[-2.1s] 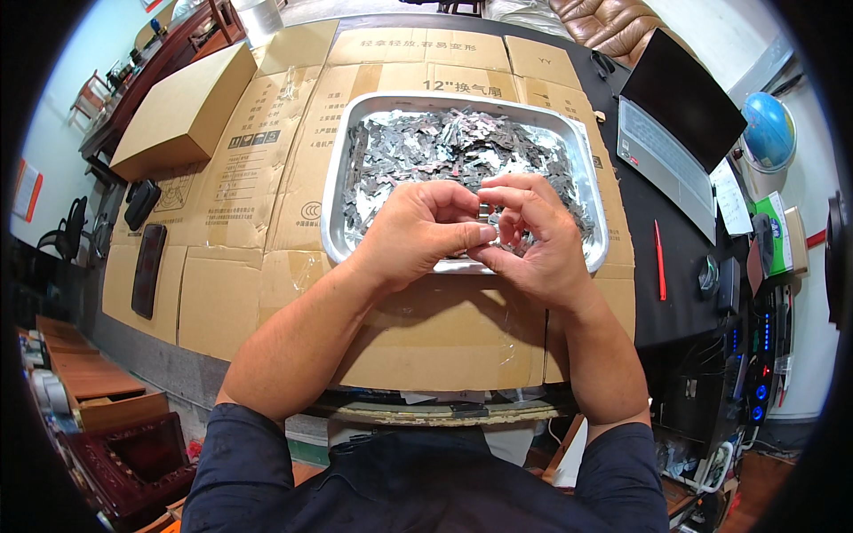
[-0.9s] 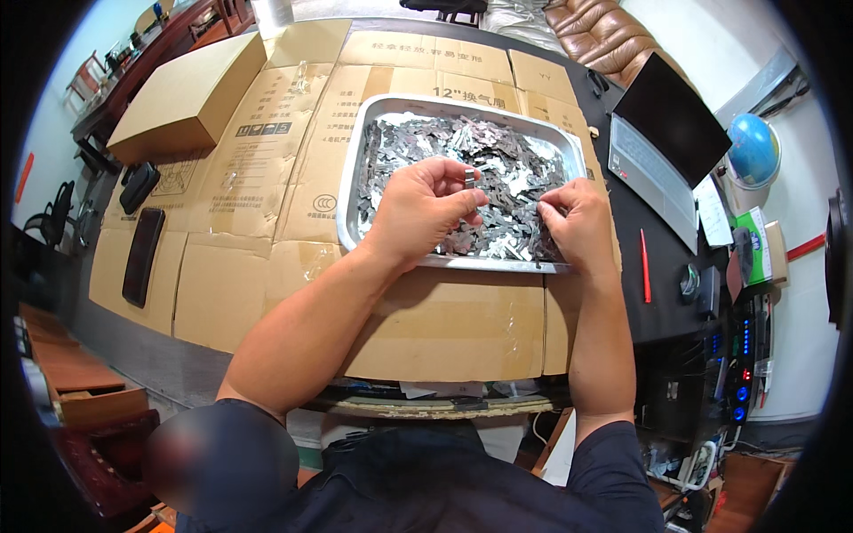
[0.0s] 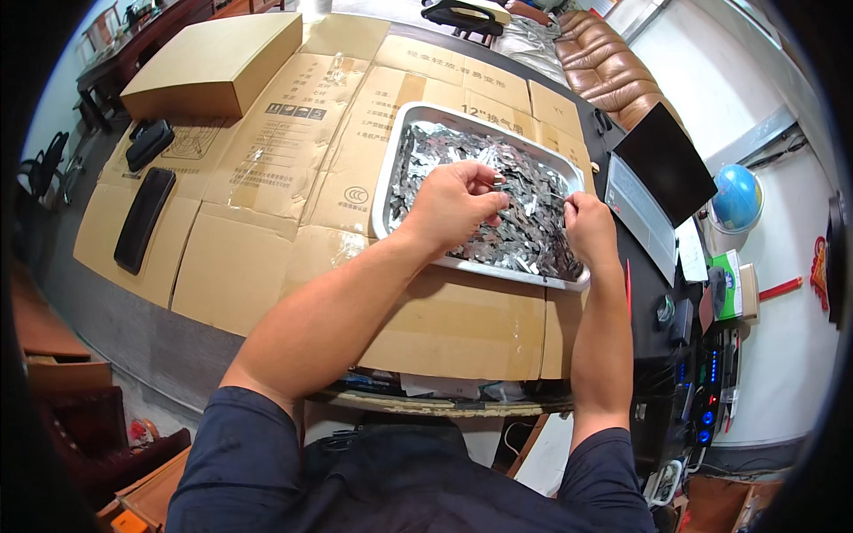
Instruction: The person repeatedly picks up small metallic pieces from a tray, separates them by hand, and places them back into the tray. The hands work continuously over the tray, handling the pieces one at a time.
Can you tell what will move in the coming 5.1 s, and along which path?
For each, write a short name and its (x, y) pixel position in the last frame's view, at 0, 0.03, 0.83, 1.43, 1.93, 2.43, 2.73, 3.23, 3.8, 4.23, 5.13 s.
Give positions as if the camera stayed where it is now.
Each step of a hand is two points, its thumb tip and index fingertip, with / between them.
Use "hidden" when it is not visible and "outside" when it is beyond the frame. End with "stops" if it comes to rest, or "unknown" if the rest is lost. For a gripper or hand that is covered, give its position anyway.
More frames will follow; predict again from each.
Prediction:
stack of small metal pieces: (496, 183) (497, 184) (495, 219) (497, 207) (502, 215) (501, 219) (504, 214) (503, 206) (504, 214) (506, 222) (511, 219)
left hand: (508, 198)/(504, 189) (507, 199)/(503, 189) (501, 228)/(507, 210) (500, 220)/(500, 205) (506, 232)/(509, 212) (505, 236)/(504, 217) (506, 230)/(505, 211) (506, 221)/(509, 211) (507, 230)/(511, 223) (504, 212)/(513, 229) (505, 222)/(514, 206)
right hand: (567, 202)/(569, 203) (566, 203)/(567, 205) (526, 225)/(522, 237) (528, 214)/(527, 212) (513, 224)/(514, 225) (545, 197)/(541, 214) (520, 213)/(516, 214) (514, 225)/(515, 199) (497, 242)/(513, 209) (500, 238)/(518, 210) (498, 242)/(521, 213)

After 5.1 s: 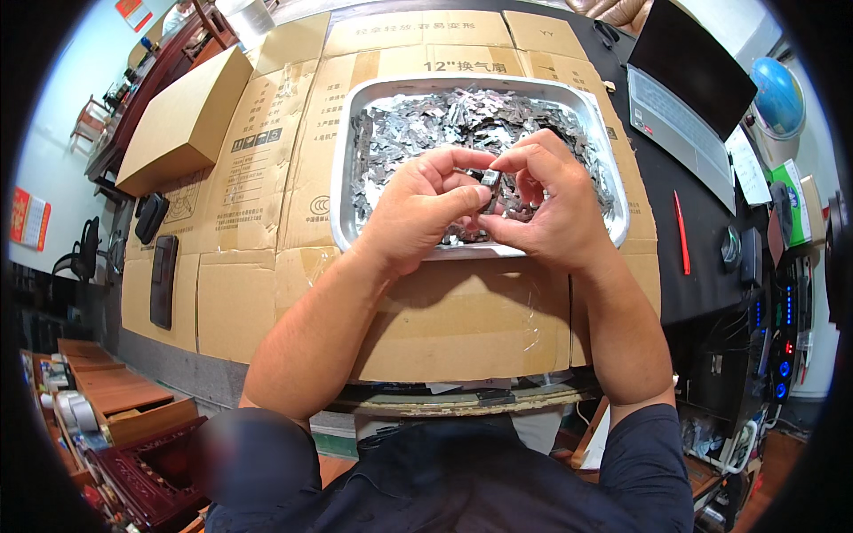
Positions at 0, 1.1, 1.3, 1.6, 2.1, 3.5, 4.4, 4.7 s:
stack of small metal pieces: (489, 184) (485, 191) (480, 202) (477, 195) hidden (481, 204) (491, 187) (490, 187)
left hand: (481, 189)/(494, 165) (470, 173)/(475, 166) (474, 176)/(476, 177) (472, 165)/(467, 177) (477, 170)/(475, 174) (475, 173)/(477, 178) (492, 208)/(509, 194) (490, 208)/(507, 196)
right hand: (479, 217)/(498, 173) (482, 216)/(486, 165) (478, 226)/(478, 172) (476, 222)/(476, 164) (486, 197)/(496, 193) (481, 228)/(473, 166) (491, 210)/(489, 170) (490, 210)/(488, 169)

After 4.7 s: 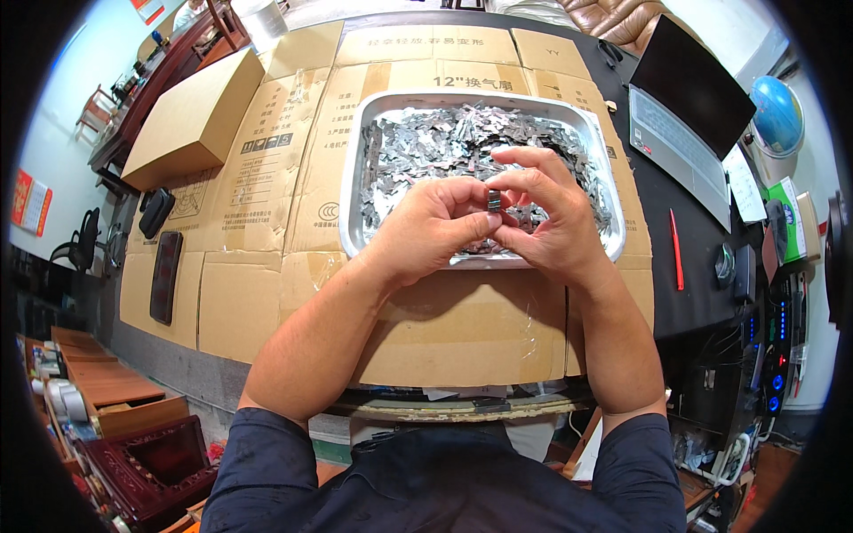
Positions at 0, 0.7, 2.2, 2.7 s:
stack of small metal pieces: (494, 201) (493, 202) (468, 175) (474, 179)
left hand: (494, 221)/(510, 211) (497, 222)/(508, 207) (478, 191)/(476, 171) (483, 196)/(481, 176)
right hand: (493, 224)/(493, 185) (492, 224)/(493, 184) (545, 193)/(555, 182) (548, 187)/(551, 180)

